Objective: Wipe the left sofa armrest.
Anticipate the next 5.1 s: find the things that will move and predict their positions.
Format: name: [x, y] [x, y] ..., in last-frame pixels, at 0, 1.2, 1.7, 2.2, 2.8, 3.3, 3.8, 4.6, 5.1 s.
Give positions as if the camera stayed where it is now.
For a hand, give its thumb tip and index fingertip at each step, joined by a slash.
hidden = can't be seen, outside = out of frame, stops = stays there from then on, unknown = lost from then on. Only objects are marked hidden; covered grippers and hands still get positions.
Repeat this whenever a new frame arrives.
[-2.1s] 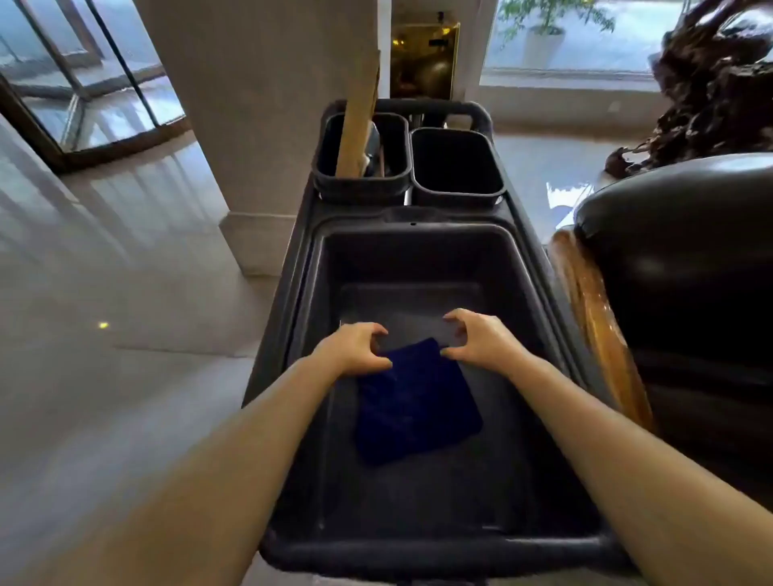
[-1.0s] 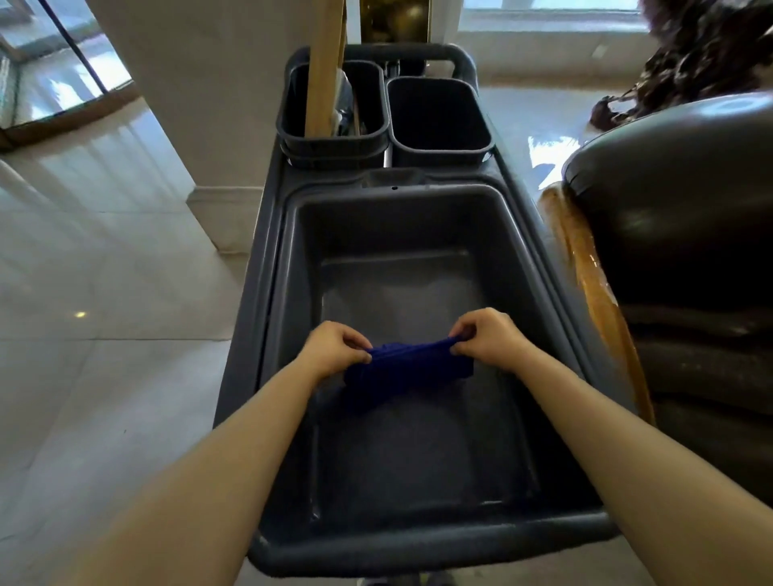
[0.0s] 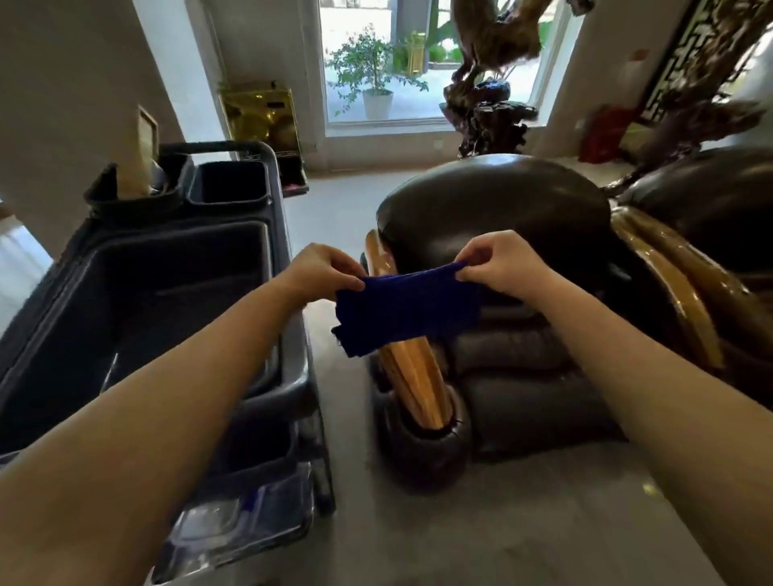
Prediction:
blue cloth: [406, 308] [434, 331] [422, 318] [411, 312] [401, 282] [397, 276] [391, 261] [392, 253] [418, 228]
left hand: [358, 285]/[365, 280] [407, 335]/[412, 331] [402, 313]/[393, 296] [408, 316]/[397, 303] [399, 285]/[390, 273] [393, 279]/[388, 269] [386, 261]/[381, 250] [382, 258]/[381, 249] [406, 230]/[407, 228]
right hand: [454, 279]/[453, 269] [449, 326]/[448, 319] [428, 317]/[430, 301] [419, 307]/[424, 307] [402, 282]/[409, 272] [393, 278]/[400, 264] [391, 256]/[404, 250] [395, 261]/[397, 252] [423, 235]/[421, 228]

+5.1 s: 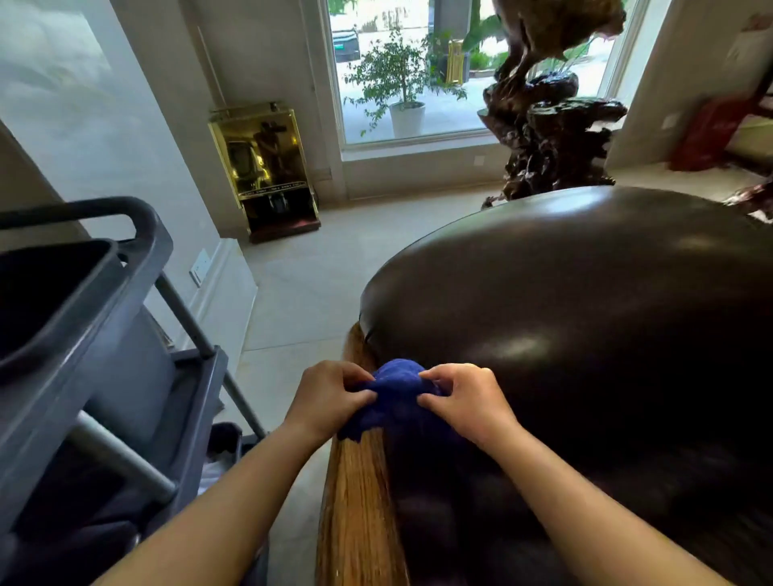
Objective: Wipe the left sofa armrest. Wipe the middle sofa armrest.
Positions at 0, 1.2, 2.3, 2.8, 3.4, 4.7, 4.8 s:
blue cloth: [399, 401] hidden hidden outside outside outside outside

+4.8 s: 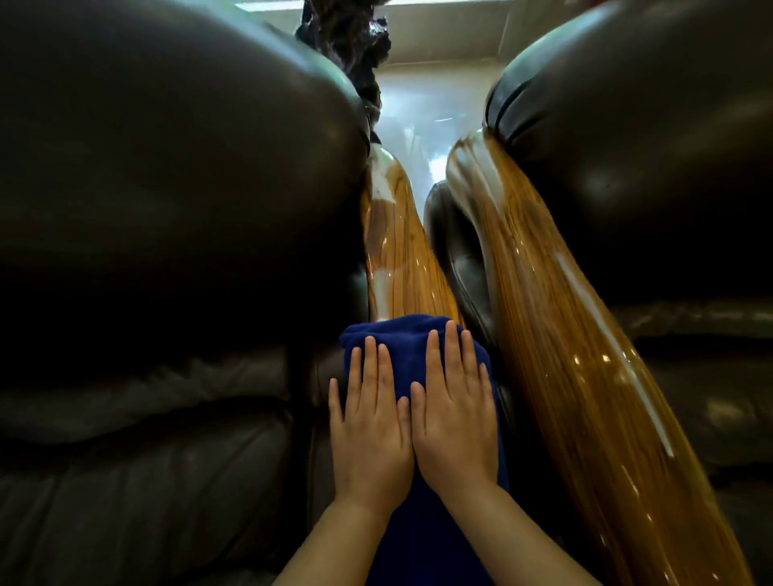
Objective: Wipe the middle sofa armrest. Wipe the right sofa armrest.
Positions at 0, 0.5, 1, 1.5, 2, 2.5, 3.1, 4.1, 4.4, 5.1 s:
blue cloth: [419, 449] [408, 326] [407, 293] [410, 301] [409, 301] [416, 325] [440, 324] outside outside [764, 582]
left hand: [401, 396]/[376, 347] [396, 291]/[370, 251] [394, 236]/[368, 202] [401, 253]/[381, 195] [397, 244]/[404, 195] [394, 277]/[399, 234] [388, 265]/[398, 250] outside outside [683, 470]/[647, 406]
right hand: [419, 386]/[440, 337] [408, 280]/[429, 240] [406, 233]/[417, 195] [413, 258]/[414, 210] [409, 249]/[412, 208] [424, 282]/[420, 237] [472, 278]/[460, 256] outside outside outside

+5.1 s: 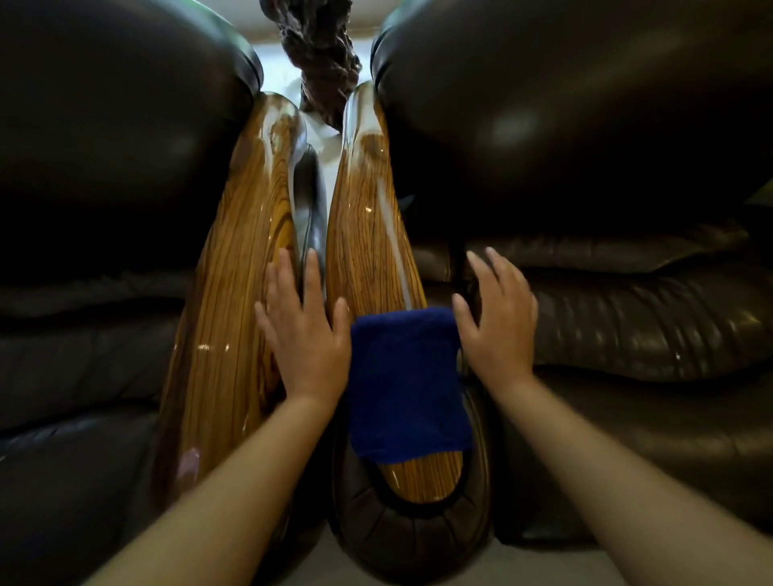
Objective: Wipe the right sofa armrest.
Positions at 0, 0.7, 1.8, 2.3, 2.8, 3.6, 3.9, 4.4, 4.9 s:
blue cloth: [407, 384] [390, 311] [363, 163] [365, 158] [374, 183] outside hidden hidden hidden
left hand: [344, 300]/[313, 252] [381, 302]/[363, 266] [361, 154]/[347, 116] [363, 150]/[355, 116] [367, 159]/[379, 161] outside unknown
right hand: [455, 298]/[467, 256] [393, 281]/[411, 238] [373, 155]/[380, 110] [379, 149]/[385, 119] [393, 170]/[392, 173] outside unknown

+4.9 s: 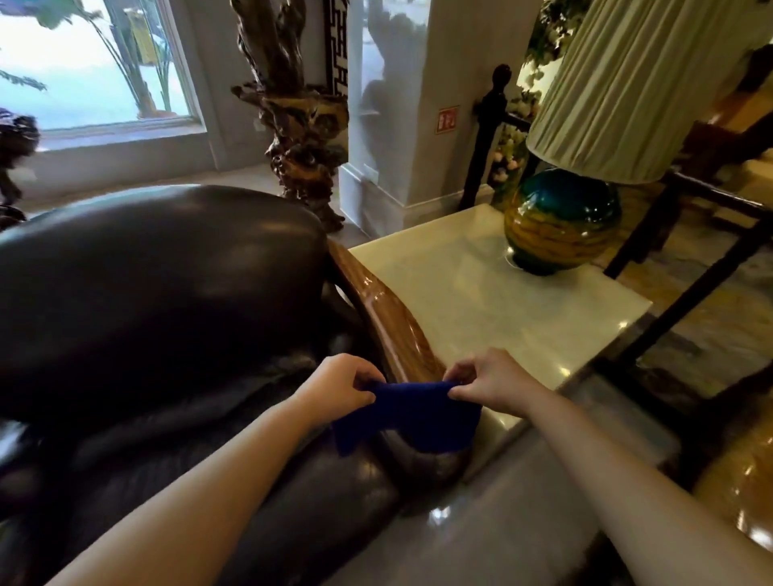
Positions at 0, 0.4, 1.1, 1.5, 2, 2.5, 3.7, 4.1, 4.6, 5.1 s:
blue cloth: [411, 414] [457, 439] [441, 429] [435, 430] [432, 418] [427, 400] [377, 294] [372, 289] [360, 273] [358, 272]
left hand: [372, 397]/[387, 384] [430, 434]/[439, 423] [418, 420]/[406, 400] [429, 421]/[414, 405] [421, 405]/[403, 388] [417, 390]/[400, 375] [365, 282]/[348, 274] [369, 297]/[363, 277] [357, 277]/[351, 260] [353, 272]/[348, 259]
right hand: [449, 394]/[440, 385] [480, 423]/[473, 418] [458, 395]/[459, 378] [442, 410]/[445, 389] [438, 392]/[446, 370] [429, 380]/[432, 361] [374, 277]/[375, 262] [378, 295]/[372, 279] [365, 274]/[359, 259] [367, 270]/[360, 261]

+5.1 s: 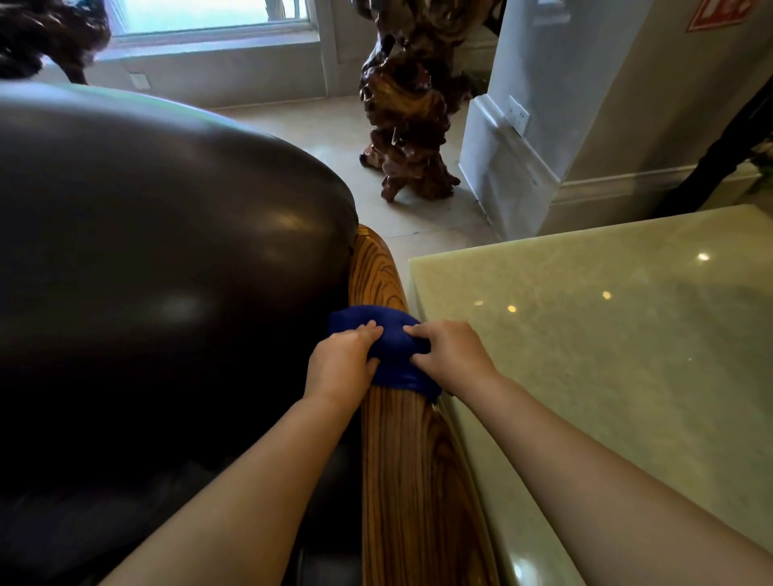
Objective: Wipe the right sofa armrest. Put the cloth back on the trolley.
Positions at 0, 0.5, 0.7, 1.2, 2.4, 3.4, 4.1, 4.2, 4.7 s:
blue cloth: [389, 350] [411, 424] [416, 445] hidden hidden hidden hidden hidden hidden
left hand: [373, 351]/[375, 311] [393, 416]/[400, 388] [391, 430]/[396, 401] unknown
right hand: [413, 353]/[405, 321] [431, 412]/[420, 394] [436, 427]/[425, 407] unknown

